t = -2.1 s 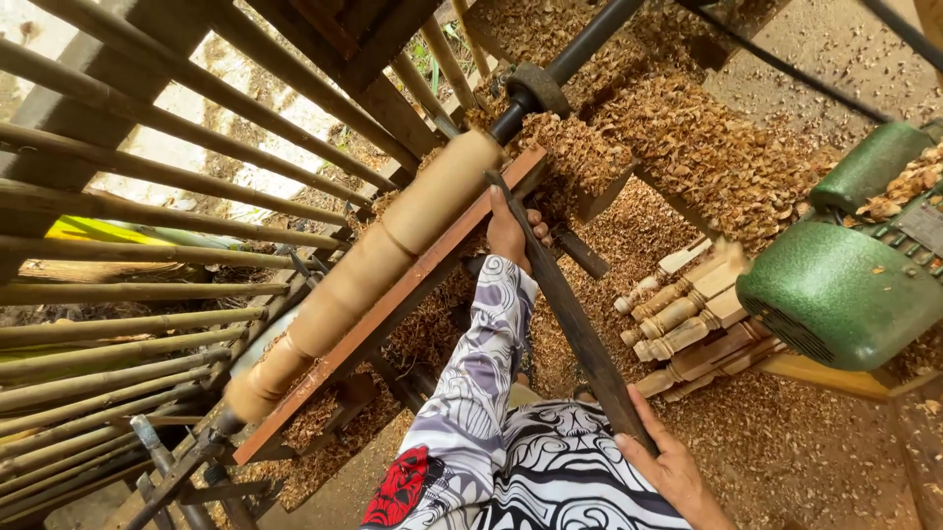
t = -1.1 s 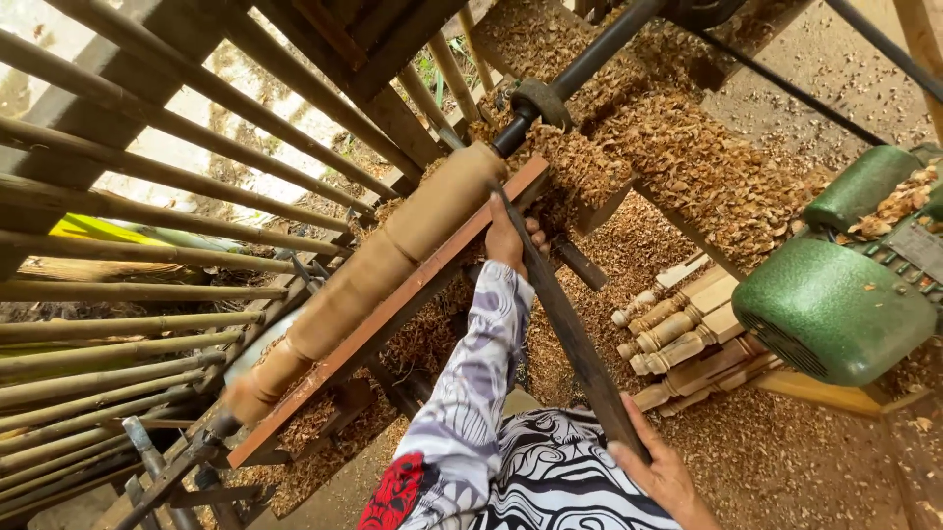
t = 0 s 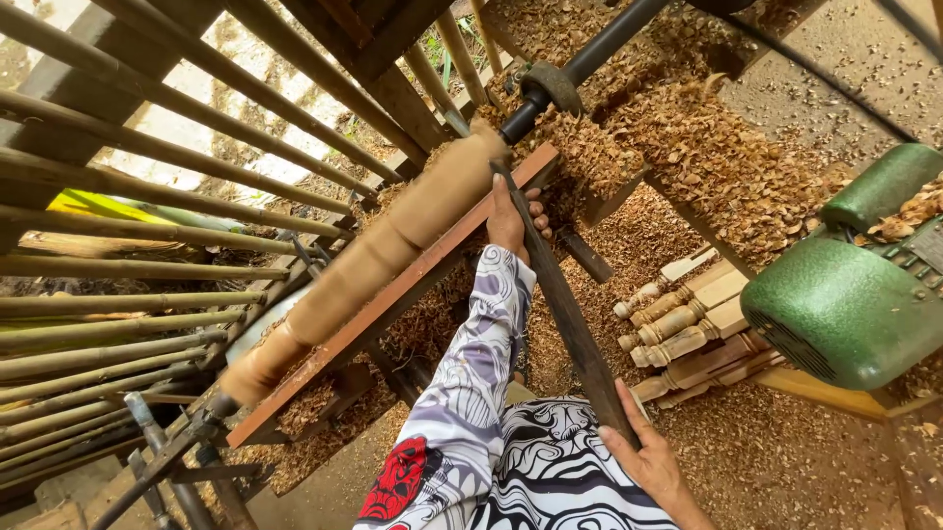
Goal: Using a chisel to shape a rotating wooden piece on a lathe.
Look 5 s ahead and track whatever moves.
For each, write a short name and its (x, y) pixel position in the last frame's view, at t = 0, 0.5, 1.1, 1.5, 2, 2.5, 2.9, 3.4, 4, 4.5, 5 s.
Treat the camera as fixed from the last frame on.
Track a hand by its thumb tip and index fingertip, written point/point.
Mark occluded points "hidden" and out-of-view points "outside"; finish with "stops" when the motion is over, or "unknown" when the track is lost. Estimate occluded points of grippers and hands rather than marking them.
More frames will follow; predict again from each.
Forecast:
long dark woodturning chisel: (566, 309) (569, 313) (568, 307) (565, 320) (562, 320) (564, 323) (560, 319) (561, 325) (557, 322) (561, 333) (556, 330)
left hand: (494, 172)/(539, 190) (490, 183)/(530, 190) (490, 178)/(533, 193) (483, 188)/(522, 196) (485, 185)/(527, 203) (480, 194)/(519, 201) (480, 188)/(525, 200) (476, 198)/(513, 202) (474, 191)/(522, 204) (473, 205)/(512, 210) (473, 199)/(520, 212)
right hand: (607, 430)/(623, 381) (615, 441)/(629, 391) (607, 434)/(625, 382) (610, 442)/(625, 393) (604, 441)/(621, 389) (609, 444)/(626, 399) (604, 442)/(621, 392) (609, 450)/(625, 400) (604, 444)/(619, 392) (611, 455)/(624, 402) (600, 449)/(618, 399)

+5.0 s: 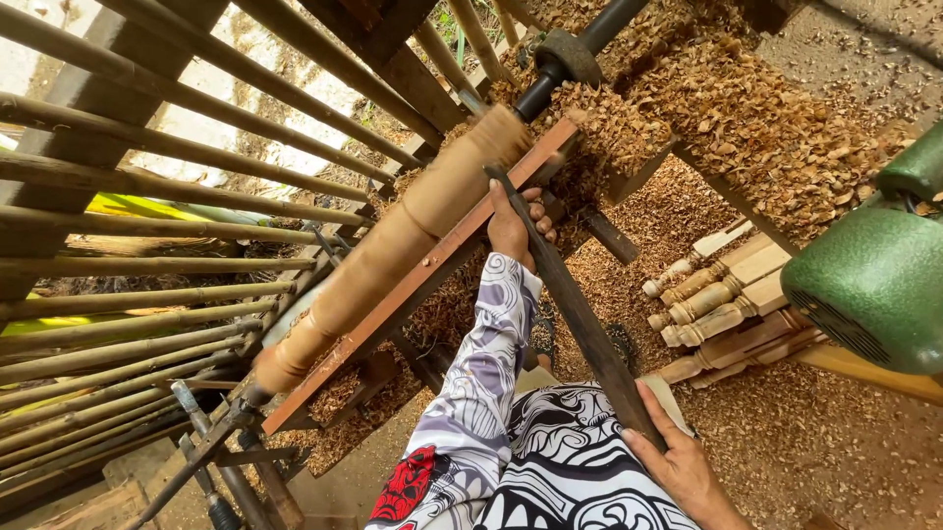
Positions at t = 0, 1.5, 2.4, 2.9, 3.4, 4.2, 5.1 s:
left hand: (490, 180)/(539, 192) (485, 195)/(527, 197) (486, 187)/(533, 197) (484, 192)/(530, 200) (484, 193)/(532, 202) (478, 195)/(529, 205) (481, 201)/(531, 208)
right hand: (624, 432)/(642, 382) (639, 446)/(651, 392) (627, 439)/(643, 388) (632, 446)/(648, 391) (630, 445)/(645, 392) (627, 443)/(645, 391) (631, 450)/(649, 399)

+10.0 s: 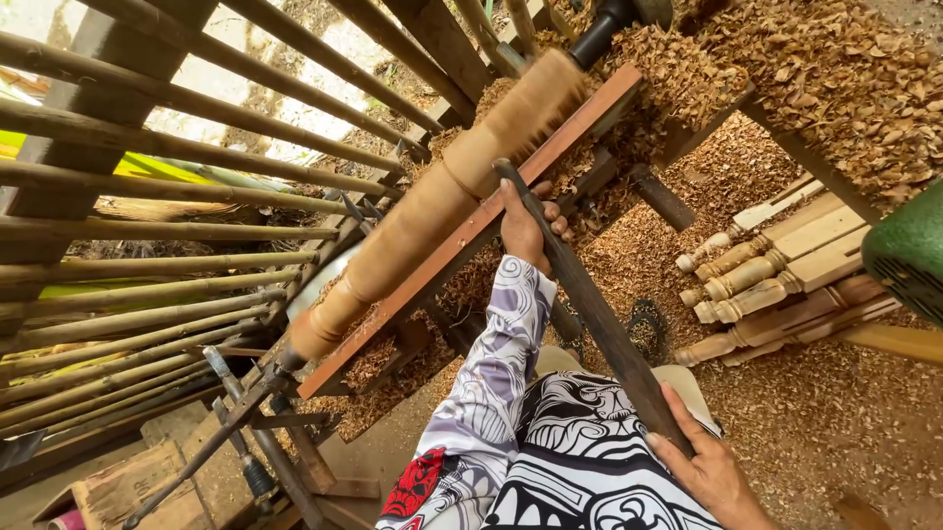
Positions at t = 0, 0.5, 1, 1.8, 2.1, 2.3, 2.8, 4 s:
right hand: (651, 440)/(666, 385) (654, 443)/(669, 389) (648, 448)/(665, 394) (657, 456)/(671, 400) (652, 456)/(668, 399) (647, 449)/(665, 396) (656, 463)/(669, 406) (659, 460)/(675, 407)

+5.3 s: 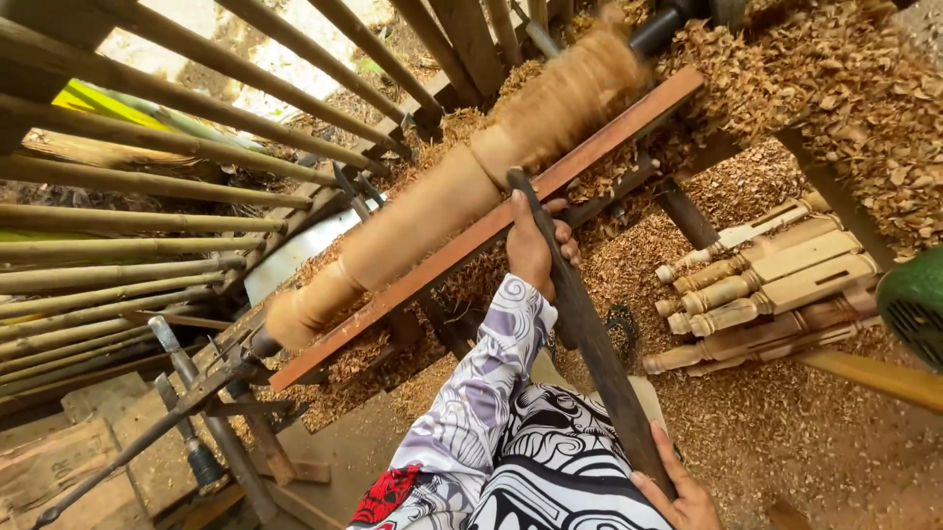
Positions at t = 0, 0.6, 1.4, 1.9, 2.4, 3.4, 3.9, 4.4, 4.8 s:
left hand: (515, 187)/(566, 202) (510, 200)/(550, 198) (510, 193)/(562, 211) (506, 203)/(551, 206) (506, 196)/(560, 212) (502, 203)/(551, 219) (498, 205)/(537, 226) stops

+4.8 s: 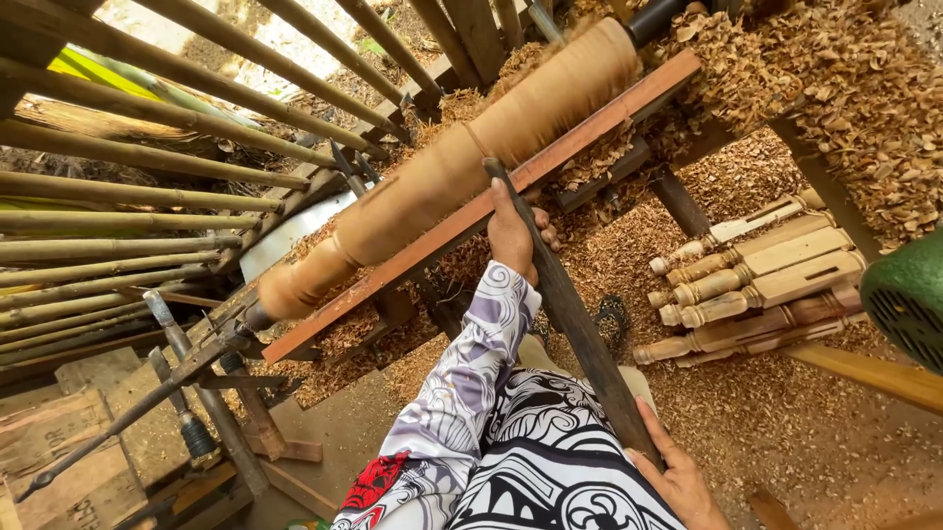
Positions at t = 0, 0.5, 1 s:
long dark woodturning chisel: (576, 317) (588, 322) (567, 394)
left hand: (493, 178)/(535, 199) (509, 192)/(555, 203) (479, 332)/(480, 332)
right hand: (630, 454)/(641, 401) (639, 451)/(653, 401) (657, 485)/(664, 449)

